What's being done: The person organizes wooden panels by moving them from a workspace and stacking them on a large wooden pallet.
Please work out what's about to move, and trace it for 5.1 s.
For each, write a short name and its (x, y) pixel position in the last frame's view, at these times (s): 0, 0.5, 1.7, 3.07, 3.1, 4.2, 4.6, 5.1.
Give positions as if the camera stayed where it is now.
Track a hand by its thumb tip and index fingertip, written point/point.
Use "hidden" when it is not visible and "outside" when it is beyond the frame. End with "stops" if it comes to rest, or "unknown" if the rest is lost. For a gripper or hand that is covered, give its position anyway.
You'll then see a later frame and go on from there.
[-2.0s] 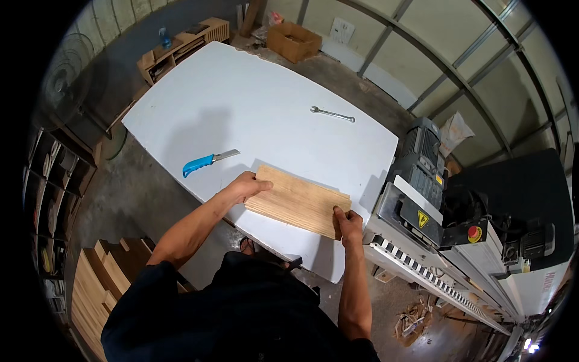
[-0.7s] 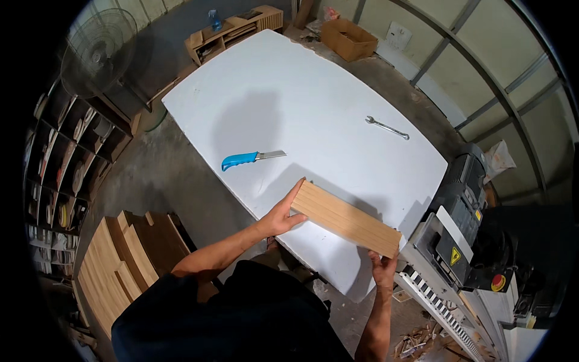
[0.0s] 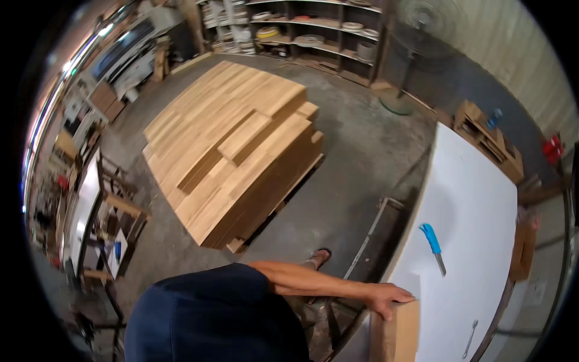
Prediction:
stack of wooden panels: (395, 333) (264, 246) (179, 168) (196, 164) (198, 166) (254, 145) hidden hidden
light wooden panel: hidden hidden hidden hidden hidden outside (425, 355) (427, 346)
left hand: (388, 322)/(416, 301) (269, 243)/(273, 225) (191, 208)/(192, 213) (197, 204)/(198, 208) (196, 205)/(198, 209) (323, 264)/(327, 256) (353, 281)/(356, 277) (380, 297)/(386, 297)
right hand: outside (343, 272)/(353, 262) (221, 177)/(231, 168) (249, 174)/(246, 180) (250, 174)/(248, 181) (398, 358)/(407, 361) outside/(406, 361) outside

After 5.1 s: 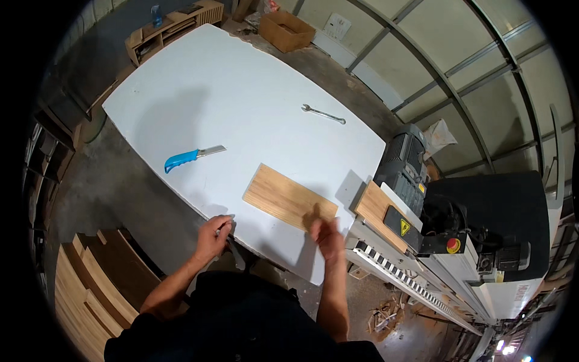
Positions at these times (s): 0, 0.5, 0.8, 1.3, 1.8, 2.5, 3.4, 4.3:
light wooden panel: (380, 215) (344, 210) (304, 199) (292, 200) (291, 199) (290, 202) stops
light wooden panel: hidden hidden hidden hidden hidden hidden (388, 224) (307, 203)
left hand: (229, 227)/(230, 219) (297, 221)/(298, 211) (267, 193)/(270, 185) (249, 206)/(254, 183) (248, 201)/(254, 182) (245, 209)/(250, 191) (245, 219)/(242, 194) (265, 210)/(268, 195)
right hand: (337, 217)/(319, 224) (316, 215)/(316, 208) (332, 223)/(329, 221) (317, 237)/(326, 230) (319, 236)/(325, 231) (320, 236)/(324, 232) (341, 223)/(338, 219) (336, 223)/(334, 221)

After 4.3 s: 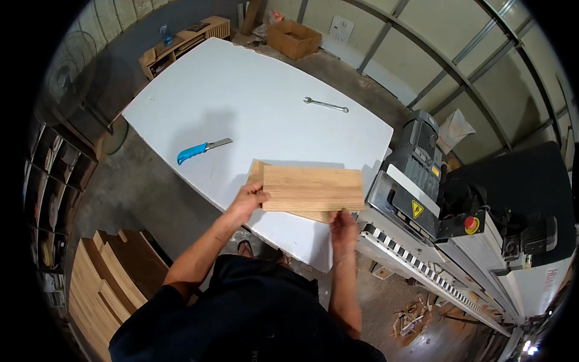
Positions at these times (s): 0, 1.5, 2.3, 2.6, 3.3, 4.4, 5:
light wooden panel: (313, 189) (294, 191) (293, 190) (292, 191) (289, 194) (255, 182) hidden
light wooden panel: hidden hidden hidden hidden (419, 234) (323, 194) (288, 196)
left hand: (270, 196)/(274, 183) (253, 201)/(254, 177) (252, 189)/(247, 174) (250, 189)/(248, 182) (244, 196)/(238, 181) (282, 199)/(284, 180) (240, 183)/(238, 172)
right hand: (344, 208)/(342, 207) (330, 226)/(335, 222) (333, 217)/(332, 219) (335, 218)/(334, 220) (328, 217)/(327, 221) (320, 209)/(320, 205) (336, 220)/(341, 214)

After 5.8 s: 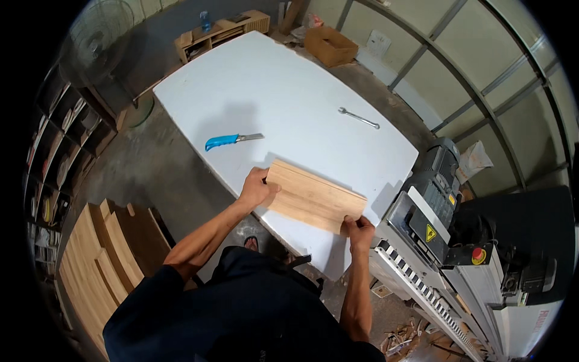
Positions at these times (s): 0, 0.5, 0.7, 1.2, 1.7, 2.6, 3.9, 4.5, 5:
light wooden panel: (314, 197) (317, 197) (318, 198) (280, 206) (155, 258) (126, 279) (122, 277) (126, 246) (133, 234)
left hand: (275, 187)/(276, 175) (271, 191)/(267, 167) (270, 191)/(268, 171) (244, 223)/(234, 207) (157, 285)/(158, 283) (137, 305)/(139, 306) (130, 299)/(134, 303) (128, 292)/(127, 295) (124, 272)/(115, 277)
right hand: (346, 216)/(349, 218) (350, 223)/(362, 211) (353, 223)/(356, 216) (338, 194)/(341, 202) (156, 217)/(160, 216) (116, 248)/(118, 248) (112, 249)/(114, 248) (122, 225)/(123, 228) (127, 214)/(128, 216)

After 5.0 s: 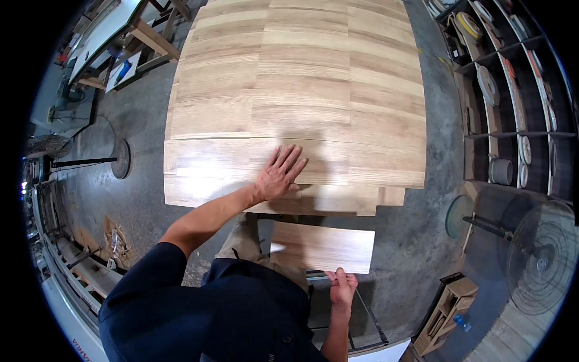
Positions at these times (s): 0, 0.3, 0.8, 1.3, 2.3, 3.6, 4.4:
light wooden panel: (321, 248) (318, 236) (323, 231) (321, 231) (332, 223) (144, 173) (164, 159)
left hand: (298, 186)/(305, 159) (318, 193)/(326, 164) (336, 191)/(347, 161) (335, 195)/(348, 163) (307, 223)/(307, 212) (181, 177)/(185, 171) (195, 163)/(195, 160)
right hand: (341, 270)/(340, 265) (334, 258)/(332, 254) (331, 256)/(330, 252) (332, 257)/(331, 251) (339, 248)/(334, 243) (232, 201)/(237, 187) (260, 177)/(258, 180)

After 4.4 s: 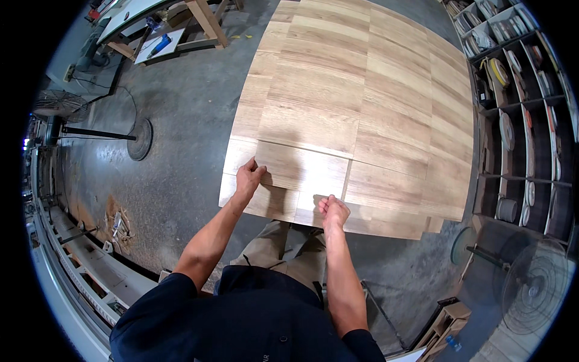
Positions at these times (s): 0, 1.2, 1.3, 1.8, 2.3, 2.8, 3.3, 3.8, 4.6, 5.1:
light wooden panel: (300, 171) (301, 278) (301, 278) hidden hidden hidden hidden hidden hidden hidden
left hand: (265, 168)/(261, 164) (276, 333)/(280, 329) (267, 339)/(272, 336) outside outside outside outside outside outside outside
right hand: (332, 195)/(328, 197) outside outside outside outside outside outside outside outside outside

